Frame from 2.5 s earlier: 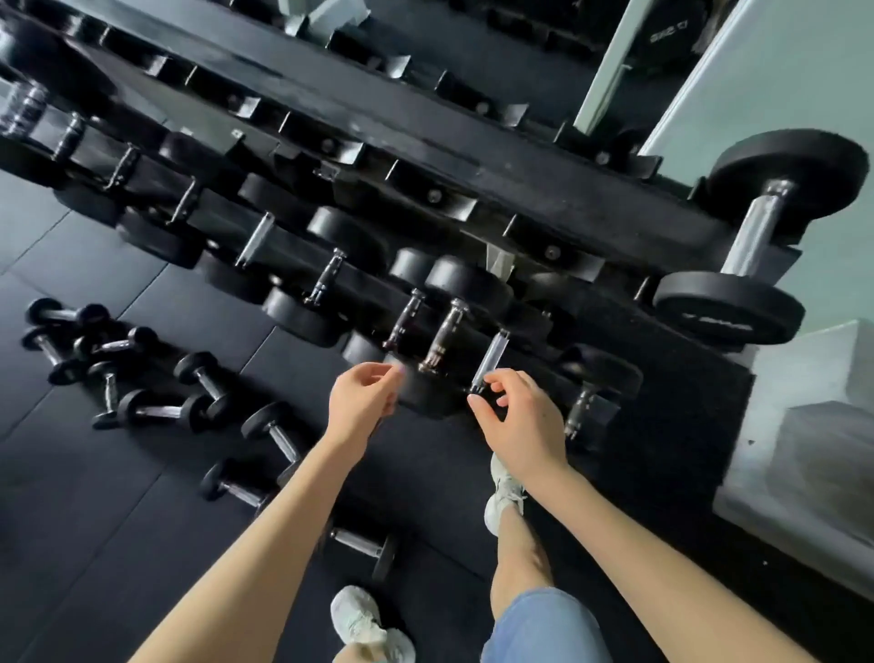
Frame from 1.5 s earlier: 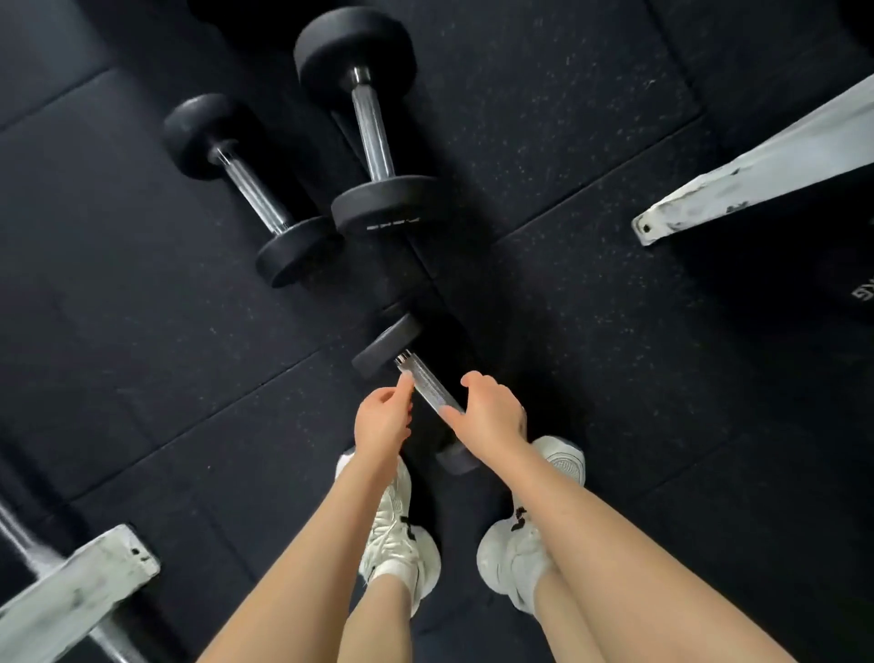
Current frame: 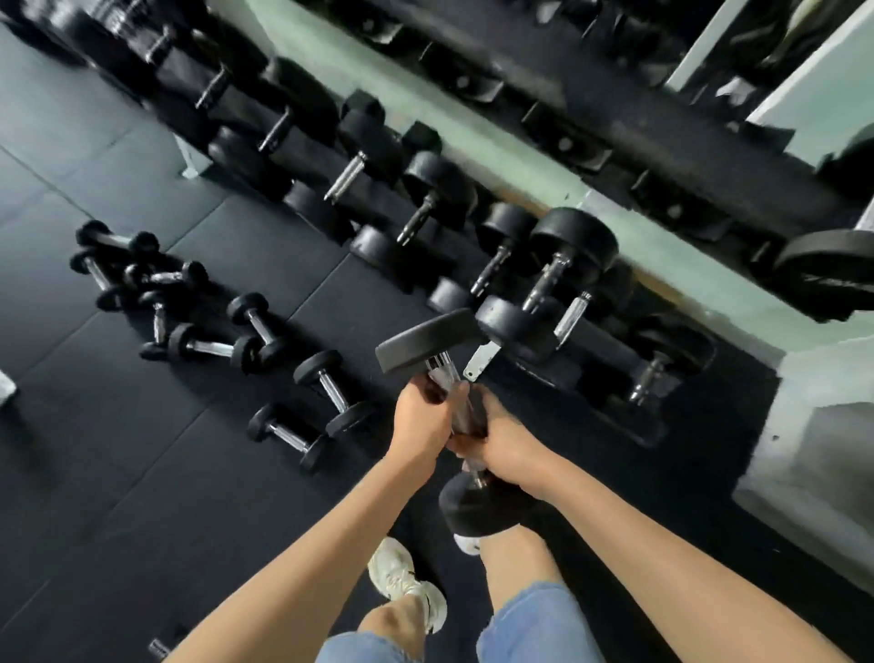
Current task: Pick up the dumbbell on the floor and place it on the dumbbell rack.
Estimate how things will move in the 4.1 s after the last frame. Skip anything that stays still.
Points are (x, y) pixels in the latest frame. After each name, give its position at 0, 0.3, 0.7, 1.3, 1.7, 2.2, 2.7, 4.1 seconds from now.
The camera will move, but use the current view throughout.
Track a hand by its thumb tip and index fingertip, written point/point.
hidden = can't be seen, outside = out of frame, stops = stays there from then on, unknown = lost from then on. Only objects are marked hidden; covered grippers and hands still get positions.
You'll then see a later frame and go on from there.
small black dumbbell with chrome handle: (457, 417) (554, 302) (671, 174) (742, 135) (730, 147) (738, 136) stops
left hand: (464, 384)/(457, 381) (566, 263)/(564, 257) (692, 140)/(685, 136) (773, 115)/(759, 123) (758, 130)/(744, 135) (686, 105)/(677, 116) (497, 237)/(499, 242) (310, 379)/(311, 382)
right hand: (444, 439)/(463, 384) (529, 313)/(553, 302) (646, 179)/(670, 183) (721, 134)/(742, 145) (707, 148)/(735, 152) (743, 123)/(768, 136) (576, 256)/(587, 267) (321, 385)/(336, 380)

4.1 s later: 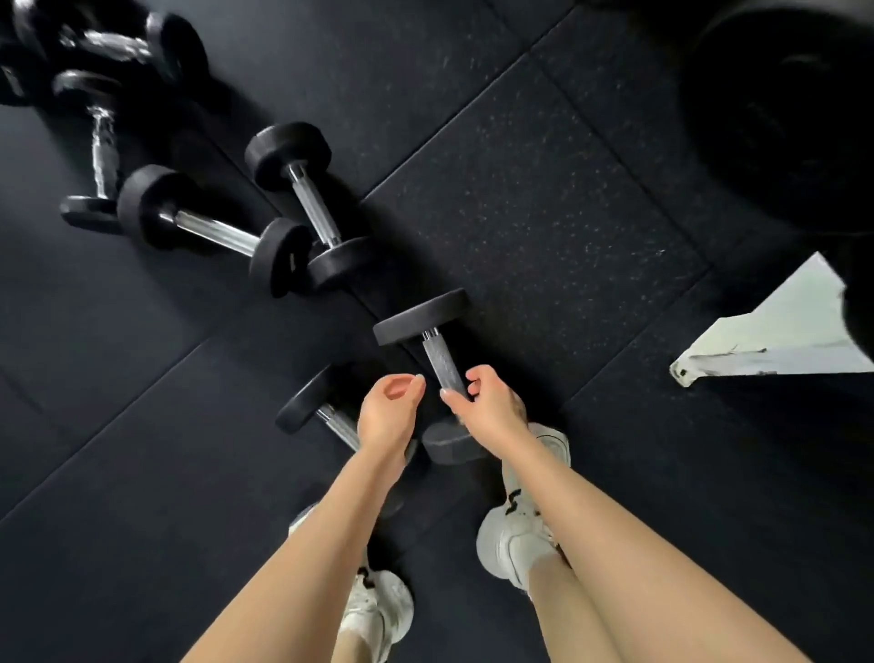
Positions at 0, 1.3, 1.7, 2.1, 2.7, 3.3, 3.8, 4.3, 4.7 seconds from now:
large black dumbbell with chrome handle: (442, 369) outside hidden hidden hidden hidden hidden hidden hidden
left hand: (421, 372)/(420, 378) outside unknown
right hand: (443, 388)/(466, 373) outside unknown

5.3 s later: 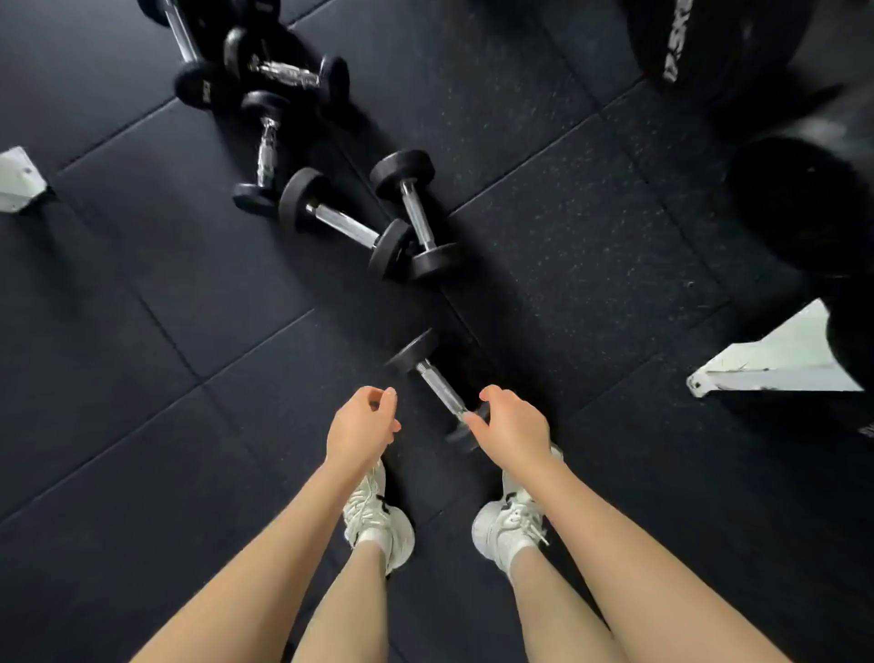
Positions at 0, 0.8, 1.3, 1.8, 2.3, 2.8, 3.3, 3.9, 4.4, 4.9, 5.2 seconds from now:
small black dumbbell with chrome handle: (442, 390) (441, 388) (512, 420) hidden hidden hidden hidden hidden hidden hidden hidden
left hand: (390, 387)/(394, 400) (436, 366)/(435, 364) (511, 385)/(503, 372) unknown
right hand: (466, 409)/(482, 392) (434, 405)/(445, 399) (505, 449)/(510, 443) unknown

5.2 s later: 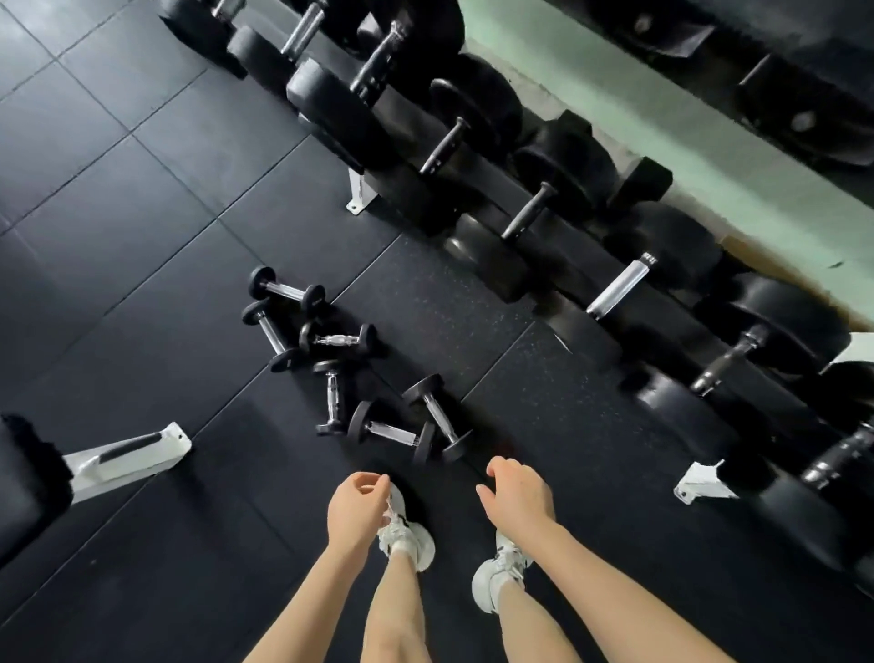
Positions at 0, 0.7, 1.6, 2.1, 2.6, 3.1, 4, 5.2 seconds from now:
small black dumbbell with chrome handle: (437, 416) (437, 416) (415, 392) (379, 367) (550, 263) outside outside outside
left hand: (384, 477)/(389, 482) (416, 401)/(415, 407) (435, 397)/(431, 399) (424, 359)/(418, 364) (557, 256)/(532, 258) outside outside (407, 280)/(414, 304)
right hand: (478, 475)/(488, 463) (435, 411)/(450, 404) (426, 414)/(436, 414) (402, 394)/(412, 386) (490, 302)/(504, 299) outside/(869, 59) outside (476, 315)/(501, 305)

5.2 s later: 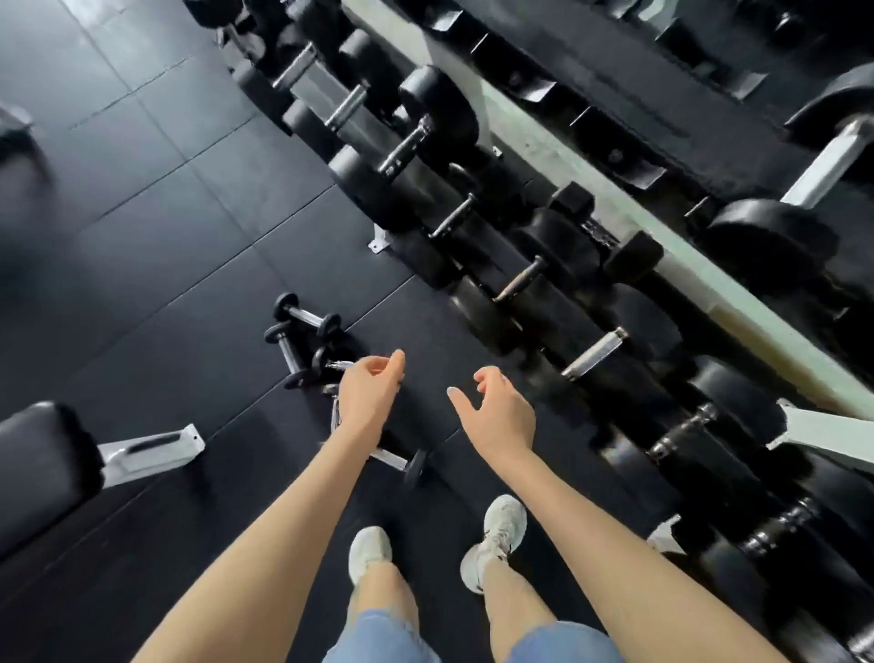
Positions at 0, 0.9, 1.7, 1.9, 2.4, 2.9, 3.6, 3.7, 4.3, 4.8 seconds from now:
small black dumbbell with chrome handle: (386, 458) (386, 458) (381, 454) (374, 447) (388, 368) (536, 185) (672, 62) (673, 66) (681, 54) (686, 6)
left hand: (402, 351)/(407, 369) (349, 454)/(354, 465) (375, 443)/(376, 446) (371, 431)/(372, 435) (395, 324)/(394, 326) (576, 140)/(557, 157) (716, 39)/(693, 61) (715, 47)/(694, 66) (716, 44)/(685, 67) (557, 35)/(548, 69)
right hand: (453, 383)/(476, 374) (370, 453)/(386, 445) (376, 459)/(389, 465) (369, 451)/(382, 460) (376, 364)/(386, 387) (523, 173)/(510, 228) (665, 65)/(642, 88) (667, 67)/(644, 98) (680, 56)/(668, 89) (575, 126)/(597, 143)

